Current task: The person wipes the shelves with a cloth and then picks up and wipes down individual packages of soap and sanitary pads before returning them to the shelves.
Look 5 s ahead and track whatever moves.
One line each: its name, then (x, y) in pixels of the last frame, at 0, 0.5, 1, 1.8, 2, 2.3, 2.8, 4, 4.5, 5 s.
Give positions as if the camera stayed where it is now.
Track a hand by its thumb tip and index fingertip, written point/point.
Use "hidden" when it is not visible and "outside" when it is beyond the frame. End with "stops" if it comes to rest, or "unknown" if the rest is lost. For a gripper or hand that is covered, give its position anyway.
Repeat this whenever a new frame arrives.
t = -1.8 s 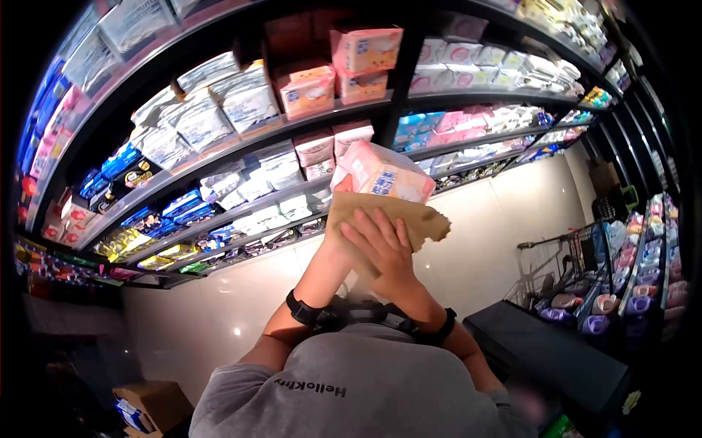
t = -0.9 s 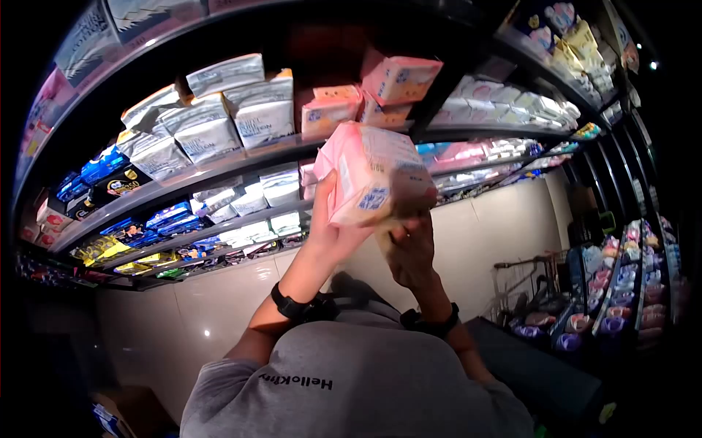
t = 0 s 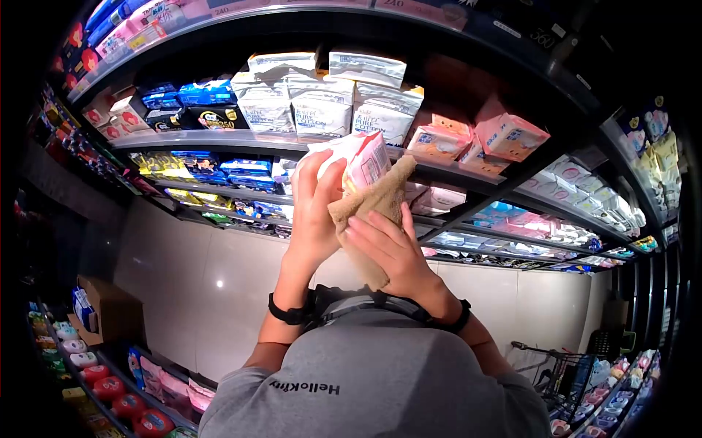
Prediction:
tan cleaning cloth: (371, 214) (441, 278) (442, 278) (450, 255) (467, 214) (485, 165) (464, 149) (432, 234) (453, 259) (420, 273)
pink sanitary pad pack: (353, 162) (429, 224) (427, 220) (451, 191) (459, 151) (464, 118) (456, 115) stops
white Pure Cotton pad pack: (366, 68) (366, 68) (366, 68) (366, 68) (366, 68) (366, 68) (366, 68) (428, 160) (414, 213) (363, 229)
left hand: (356, 201)/(343, 159) (415, 265)/(390, 177) (398, 190)/(407, 172) (415, 209)/(424, 163) (432, 177)/(436, 130) (438, 151)/(442, 98) (434, 163)/(448, 119) (400, 198)/(415, 187) (376, 254)/(357, 155) (369, 256)/(352, 209)
right hand: (362, 262)/(350, 232) (476, 243)/(463, 221) (449, 249)/(461, 220) (457, 232)/(461, 223) (474, 184)/(485, 178) (489, 144)/(502, 136) (458, 144)/(473, 123) (469, 206)/(468, 196) (418, 240)/(443, 209) (468, 250)/(447, 233)

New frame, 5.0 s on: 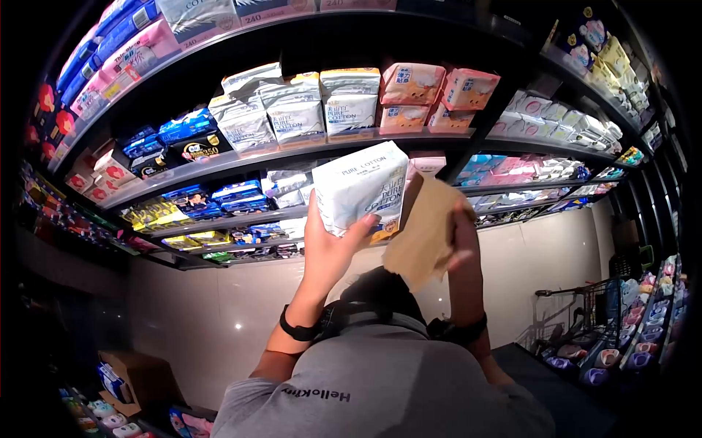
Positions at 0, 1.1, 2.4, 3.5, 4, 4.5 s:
tan cleaning cloth: (426, 230) (391, 230) (466, 210) (438, 207) (398, 205) (424, 200)
white Pure Cotton pad pack: (362, 192) (342, 185) (385, 226) (384, 231) (342, 223) (364, 198)
left hand: (374, 213)/(347, 179) (350, 207)/(325, 174) (382, 257)/(353, 214) (387, 243)/(365, 205) (358, 248)/(312, 200) (355, 219)/(311, 180)
right hand: (461, 194)/(437, 188) (379, 246)/(372, 223) (497, 264)/(493, 207) (433, 234)/(425, 188) (374, 228)/(388, 172) (408, 212)/(409, 182)

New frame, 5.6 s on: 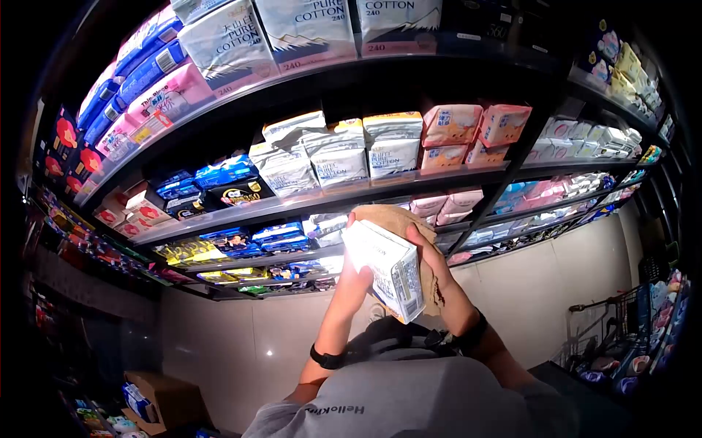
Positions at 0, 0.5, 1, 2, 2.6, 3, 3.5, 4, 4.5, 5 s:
tan cleaning cloth: (404, 230) (379, 211) (350, 171) (376, 237) (390, 238) (408, 246) (415, 289) (372, 218) (363, 219) (360, 219)
white Pure Cotton pad pack: (386, 268) (296, 250) (272, 183) (323, 253) (351, 280) (367, 290) (354, 268) (261, 270) (283, 254) (313, 239)
white Pure Cotton pad pack: (293, 125) (293, 125) (304, 124) (330, 200) (337, 224) (349, 238) (347, 220) (311, 151) (294, 127) (294, 127)
left hand: (362, 268)/(346, 222) (272, 239)/(280, 220) (243, 191)/(262, 150) (323, 270)/(303, 235) (335, 282)/(327, 251) (349, 290)/(342, 257) (342, 285)/(343, 244) (223, 283)/(238, 243) (272, 257)/(259, 237) (340, 239)/(310, 214)
right hand: (407, 225)/(384, 223) (372, 160)/(365, 139) (333, 114)/(325, 110) (345, 215)/(349, 162) (362, 247)/(366, 196) (375, 260)/(381, 212) (377, 264)/(368, 227) (334, 162)/(333, 163) (360, 157)/(332, 169) (307, 261)/(305, 197)

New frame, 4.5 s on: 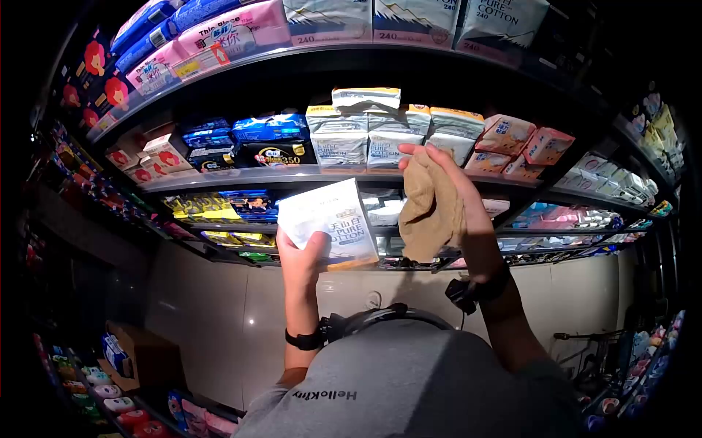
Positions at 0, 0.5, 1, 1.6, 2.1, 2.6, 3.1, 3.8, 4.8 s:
tan cleaning cloth: (429, 206) (447, 205) (418, 226) (439, 219) (409, 202) (458, 209) (445, 230) (461, 187) (366, 211)
white Pure Cotton pad pack: (328, 226) (371, 216) (370, 213) (396, 172) (323, 187) (427, 141) (458, 125) (440, 101) (434, 99)
left hand: (319, 228)/(302, 204) (396, 221)/(374, 190) (371, 233)/(339, 195) (418, 239)/(377, 146) (346, 225)/(330, 172) (447, 159)/(398, 96) (467, 175)/(460, 113) (438, 149)/(449, 109) (346, 196)/(338, 171)
right hand: (442, 145)/(404, 149) (386, 238)/(397, 171) (425, 185)/(400, 171) (450, 211)/(436, 144) (390, 193)/(399, 131) (467, 182)/(467, 162) (458, 179)/(474, 152) (463, 129)/(449, 116) (391, 200)/(409, 160)

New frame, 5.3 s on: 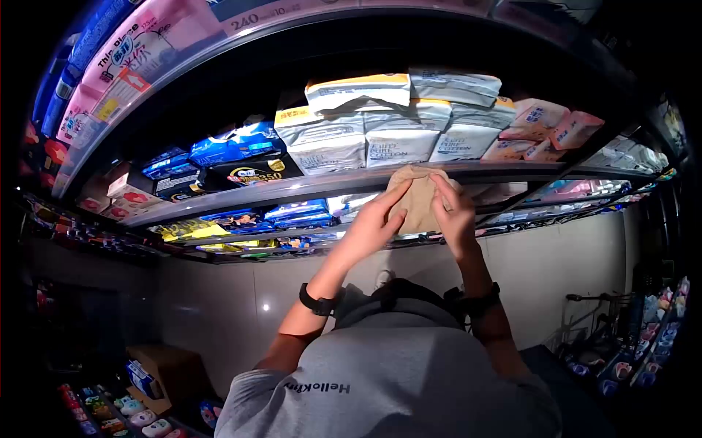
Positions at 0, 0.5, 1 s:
tan cleaning cloth: (419, 199) (296, 205) (349, 216)
left hand: (404, 214)/(407, 182) (285, 217)/(270, 189) (331, 223)/(333, 187)
right hand: (441, 190)/(435, 174) (308, 213)/(295, 186) (375, 199)/(364, 181)

